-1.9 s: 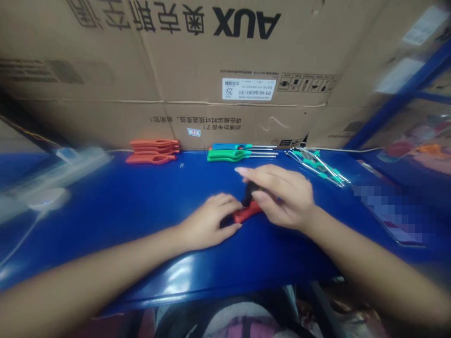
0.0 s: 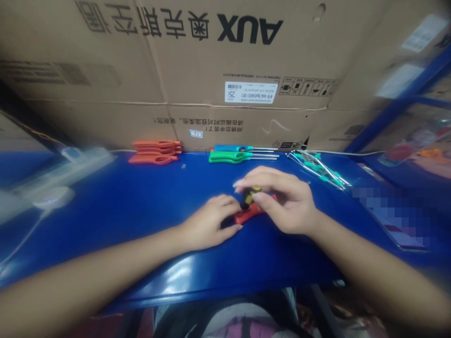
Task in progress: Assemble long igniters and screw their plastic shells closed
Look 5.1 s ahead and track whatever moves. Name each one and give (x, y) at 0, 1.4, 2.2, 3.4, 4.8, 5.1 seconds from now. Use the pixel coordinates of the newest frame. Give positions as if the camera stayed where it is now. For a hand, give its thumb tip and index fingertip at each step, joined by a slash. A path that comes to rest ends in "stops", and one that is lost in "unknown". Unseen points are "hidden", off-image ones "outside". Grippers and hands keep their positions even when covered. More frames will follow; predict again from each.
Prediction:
black and yellow screwdriver: (250, 195) (253, 196) (257, 189) (300, 144) hidden hidden
red long igniter: (251, 211) (247, 214) (249, 214) (239, 173) (235, 166) (234, 166)
left hand: (240, 226)/(247, 214) (241, 225)/(244, 217) (243, 225)/(246, 214) (221, 184)/(225, 176) (212, 164)/(211, 158) (172, 147)/(167, 146)
right hand: (253, 195)/(236, 186) (244, 206)/(240, 189) (251, 196)/(241, 181) (295, 145)/(297, 142) (283, 169)/(284, 165) (265, 178)/(266, 177)

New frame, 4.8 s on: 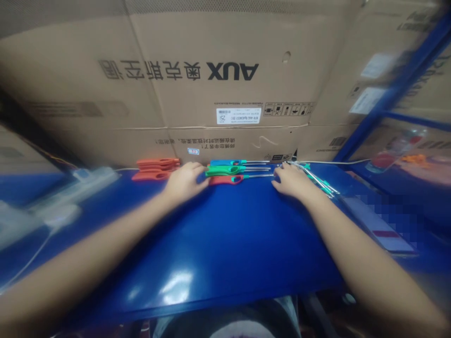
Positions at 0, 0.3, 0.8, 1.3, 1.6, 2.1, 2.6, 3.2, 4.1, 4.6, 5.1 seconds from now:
red plastic shell half: hidden hidden (165, 170) (215, 200) (218, 206) (224, 204) (224, 204) (225, 204) (227, 226) (226, 225) (226, 222)
red plastic shell half: hidden hidden (164, 166) (214, 196) (215, 201) (222, 199) (223, 200) (229, 195) (223, 204) stops
left hand: (208, 178)/(207, 173) (171, 164)/(167, 163) (165, 162)/(163, 165) (212, 204)/(210, 206) (217, 209)/(218, 208) (214, 207)/(218, 192) (214, 208)/(216, 194) (213, 207)/(216, 192) (218, 212)/(222, 207) (217, 226)/(228, 218) (215, 219)/(227, 216)
right hand: (274, 180)/(276, 176) (257, 190)/(258, 189) (251, 193)/(253, 194) (235, 206)/(226, 190) (229, 216)/(225, 211) (239, 212)/(246, 206) (237, 212)/(234, 202) (247, 191)/(251, 196) (241, 211)/(242, 211) (241, 213)/(240, 209) (240, 213)/(239, 213)

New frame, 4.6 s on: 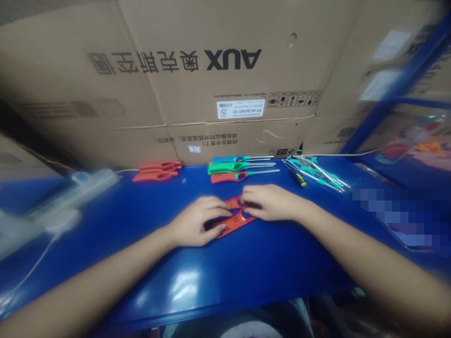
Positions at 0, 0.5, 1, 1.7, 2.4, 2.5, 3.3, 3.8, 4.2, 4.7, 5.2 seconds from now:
red plastic shell half: (233, 224) (232, 222) (231, 222) (235, 220) (231, 218) stops
metal igniter tube with wire: hidden hidden hidden hidden (304, 161) (299, 162) (250, 201) (248, 204) (251, 209) (252, 211) (253, 213)
left hand: (224, 226)/(234, 218) (220, 219)/(234, 216) (227, 234)/(236, 215) (226, 230)/(232, 218) (220, 225)/(226, 216) (218, 224)/(224, 215) (219, 214)/(224, 194) (222, 215)/(230, 201) (216, 211)/(227, 208) (218, 217)/(230, 212) (216, 214)/(230, 211)
right hand: (247, 211)/(246, 207) (246, 211)/(246, 211) (246, 212)/(244, 211) (305, 174)/(303, 169) (305, 165)/(304, 165) (299, 162)/(297, 160) (250, 204)/(255, 206) (252, 207)/(243, 205) (253, 215)/(246, 208) (253, 214)/(250, 211) (256, 216)/(253, 217)

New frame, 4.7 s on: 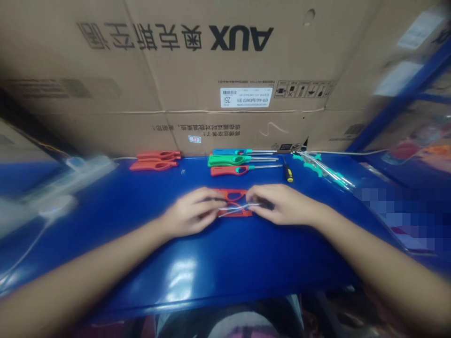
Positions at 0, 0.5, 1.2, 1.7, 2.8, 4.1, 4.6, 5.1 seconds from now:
metal igniter tube with wire: (252, 206) (252, 208) (252, 213) (252, 213) (249, 213) (247, 214) stops
left hand: (217, 210)/(229, 206) (214, 207)/(229, 204) (220, 210)/(228, 208) (219, 210)/(229, 209) (220, 209)/(231, 207) (220, 222)/(234, 208) (219, 221)/(233, 215) (225, 223)/(237, 213)
right hand: (253, 209)/(250, 206) (255, 212)/(252, 212) (257, 213)/(252, 216) (255, 215)/(251, 217) (259, 217)/(260, 223) (242, 209)/(242, 213) (246, 217)/(244, 217) (244, 217)/(244, 216)

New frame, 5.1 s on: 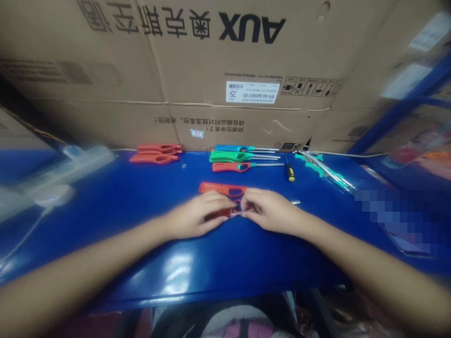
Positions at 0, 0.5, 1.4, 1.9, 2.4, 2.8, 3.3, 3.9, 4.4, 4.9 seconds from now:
red plastic shell half: (224, 213) (225, 213) (227, 212) (227, 209) (230, 210) (230, 211) (230, 210) (230, 210) (230, 210) (233, 207)
metal igniter tube with wire: (245, 213) (249, 212) (241, 212) (238, 210) (240, 212) (240, 212) (241, 212) (242, 212) (245, 212) (267, 210)
right hand: (245, 214)/(245, 213) (249, 215)/(257, 214) (244, 211)/(245, 213) (244, 208)/(243, 209) (247, 209)/(245, 212) (247, 209)/(247, 213) (244, 209)/(245, 213) (248, 208)/(247, 212) (247, 210)/(246, 210) (275, 172)/(274, 171)

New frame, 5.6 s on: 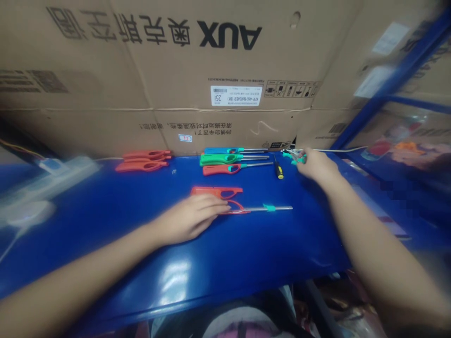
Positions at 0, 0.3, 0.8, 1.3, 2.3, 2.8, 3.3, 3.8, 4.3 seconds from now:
red plastic shell half: (225, 209) (226, 209) (225, 209) (225, 211) (222, 213) (220, 214) stops
small green plastic trigger: (299, 161) (255, 182) (250, 188) (249, 194) (243, 201) (234, 205) (231, 208) (229, 210) (227, 211)
left hand: (213, 217)/(232, 210) (213, 217)/(231, 213) (217, 215)/(229, 209) (218, 215)/(230, 210) (217, 215)/(224, 208) (216, 217)/(222, 211) stops
right hand: (297, 165)/(296, 158) (256, 186)/(249, 180) (254, 191)/(250, 182) (255, 189)/(252, 189) (251, 204)/(251, 202) (244, 206)/(246, 211) (242, 211)/(240, 212) (238, 211)/(239, 214) (237, 214)/(239, 216)

